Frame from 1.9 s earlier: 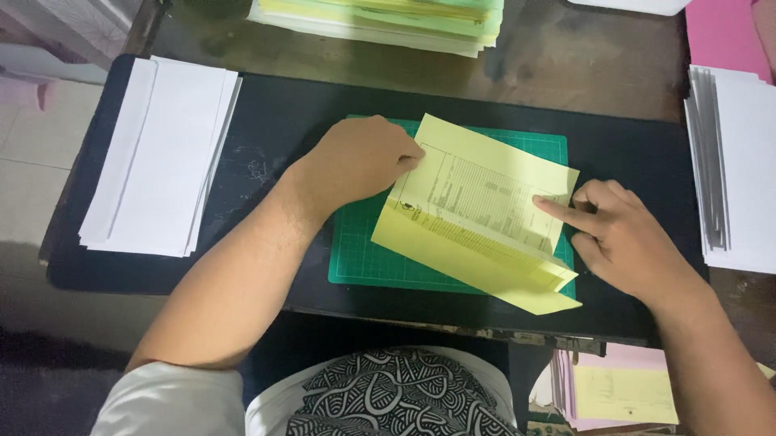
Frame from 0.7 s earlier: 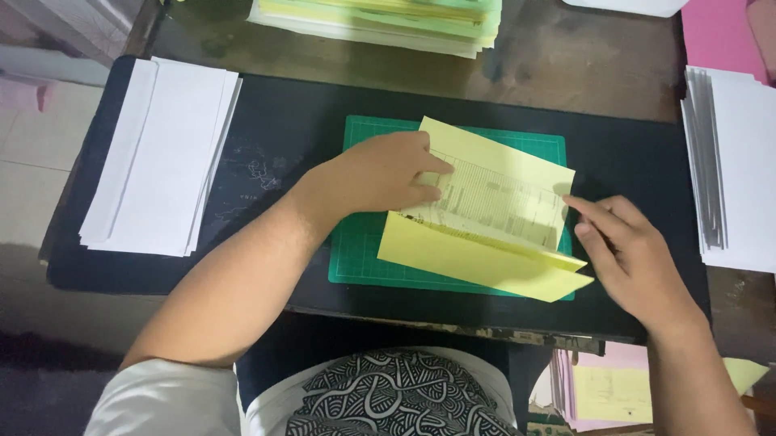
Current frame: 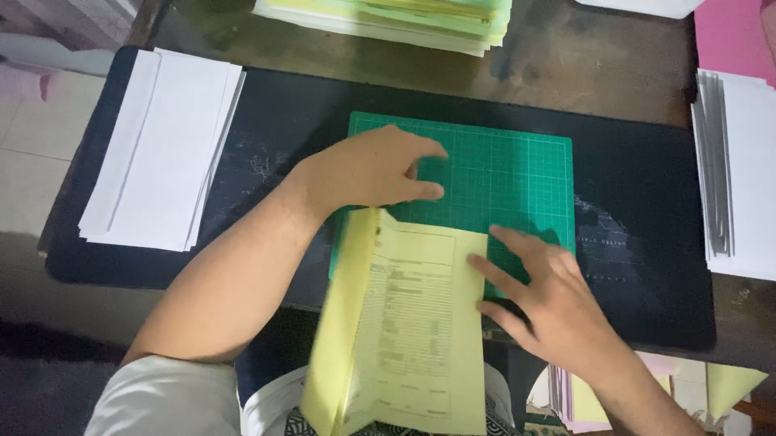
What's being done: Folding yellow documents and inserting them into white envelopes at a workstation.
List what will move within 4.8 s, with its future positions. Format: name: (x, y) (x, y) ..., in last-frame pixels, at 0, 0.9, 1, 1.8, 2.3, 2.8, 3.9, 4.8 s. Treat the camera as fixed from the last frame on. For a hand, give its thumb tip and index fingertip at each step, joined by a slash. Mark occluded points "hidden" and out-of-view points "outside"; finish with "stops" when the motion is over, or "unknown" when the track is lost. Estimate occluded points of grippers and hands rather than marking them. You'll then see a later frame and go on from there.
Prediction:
yellow printed document: (400, 321) (393, 306) (398, 303) (477, 194) (465, 208) (467, 158) (473, 173) (459, 190)
left hand: (440, 193)/(445, 156) (400, 225)/(452, 171) (408, 219)/(459, 167) (428, 145)/(451, 107) (437, 143)/(454, 122) (422, 81)/(421, 87) (412, 61)/(427, 61) (448, 159)/(459, 133)
right hand: (484, 305)/(476, 262) (468, 274)/(479, 203) (465, 274)/(476, 203) (511, 179)/(544, 63) (493, 171)/(485, 76) (538, 157)/(550, 108) (549, 132)/(540, 131) (518, 144)/(514, 134)

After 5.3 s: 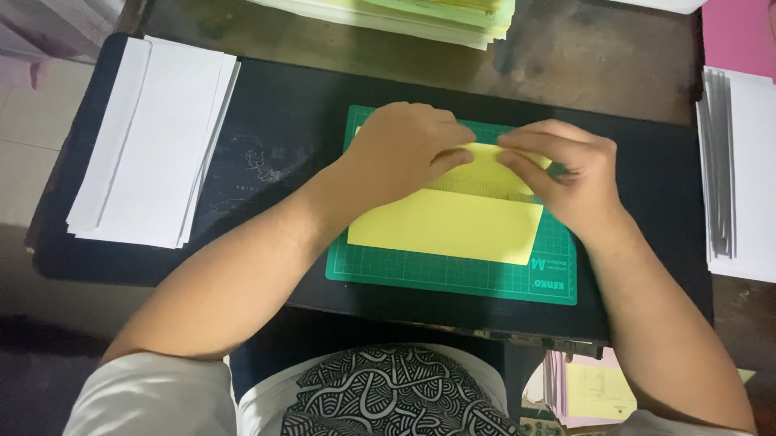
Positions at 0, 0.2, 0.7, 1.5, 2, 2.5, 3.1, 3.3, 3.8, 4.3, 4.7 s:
yellow printed document: (449, 196) (449, 200) (440, 200) (485, 161) (493, 136) (481, 114) (503, 107) (499, 97) (506, 94) (506, 89) (488, 103)
left hand: (472, 159)/(469, 146) (477, 164)/(473, 151) (455, 138)/(449, 135) (404, 103)/(409, 35) (426, 92)/(429, 61) (405, 55)/(382, 59) (442, 101)/(456, 56) (446, 104)/(457, 61) (446, 94)/(451, 67) (442, 88)/(447, 68) (474, 130)/(471, 99)
right hand: (504, 148)/(498, 141) (496, 151)/(493, 143) (514, 141)/(508, 144) (589, 105)/(592, 94) (634, 83)/(586, 75) (573, 109)/(589, 108) (563, 124)/(581, 88) (555, 131)/(575, 96) (560, 135)/(576, 97) (560, 133)/(574, 99) (541, 134)/(552, 110)

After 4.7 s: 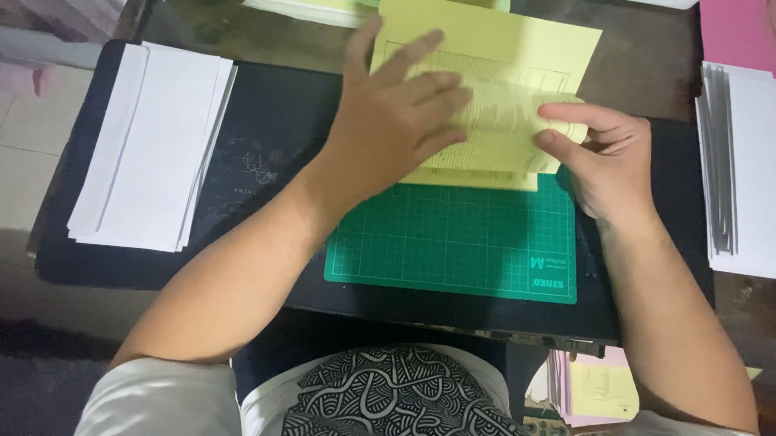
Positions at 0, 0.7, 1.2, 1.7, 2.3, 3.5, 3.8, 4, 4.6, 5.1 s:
yellow printed document: (483, 103) (470, 143) (462, 164) (490, 152) (488, 112) (488, 81) (496, 81) (499, 89) (494, 98) (494, 99)
left hand: (469, 131)/(465, 100) (455, 133)/(474, 132) (435, 137)/(450, 155) (430, 104)/(437, 84) (410, 56)/(412, 29) (432, 76)/(439, 38) (421, 78)/(412, 5) (427, 74)/outside (414, 100)/(385, 28) (447, 100)/outside
right hand: (537, 133)/(547, 109) (525, 136)/(529, 129) (504, 157)/(506, 155) (575, 135)/(589, 136) (575, 142)/(589, 128) (571, 110)/(579, 122) (575, 100)/(584, 108) (585, 94)/(586, 90) (576, 107)/(587, 99) (584, 117)/(570, 106)

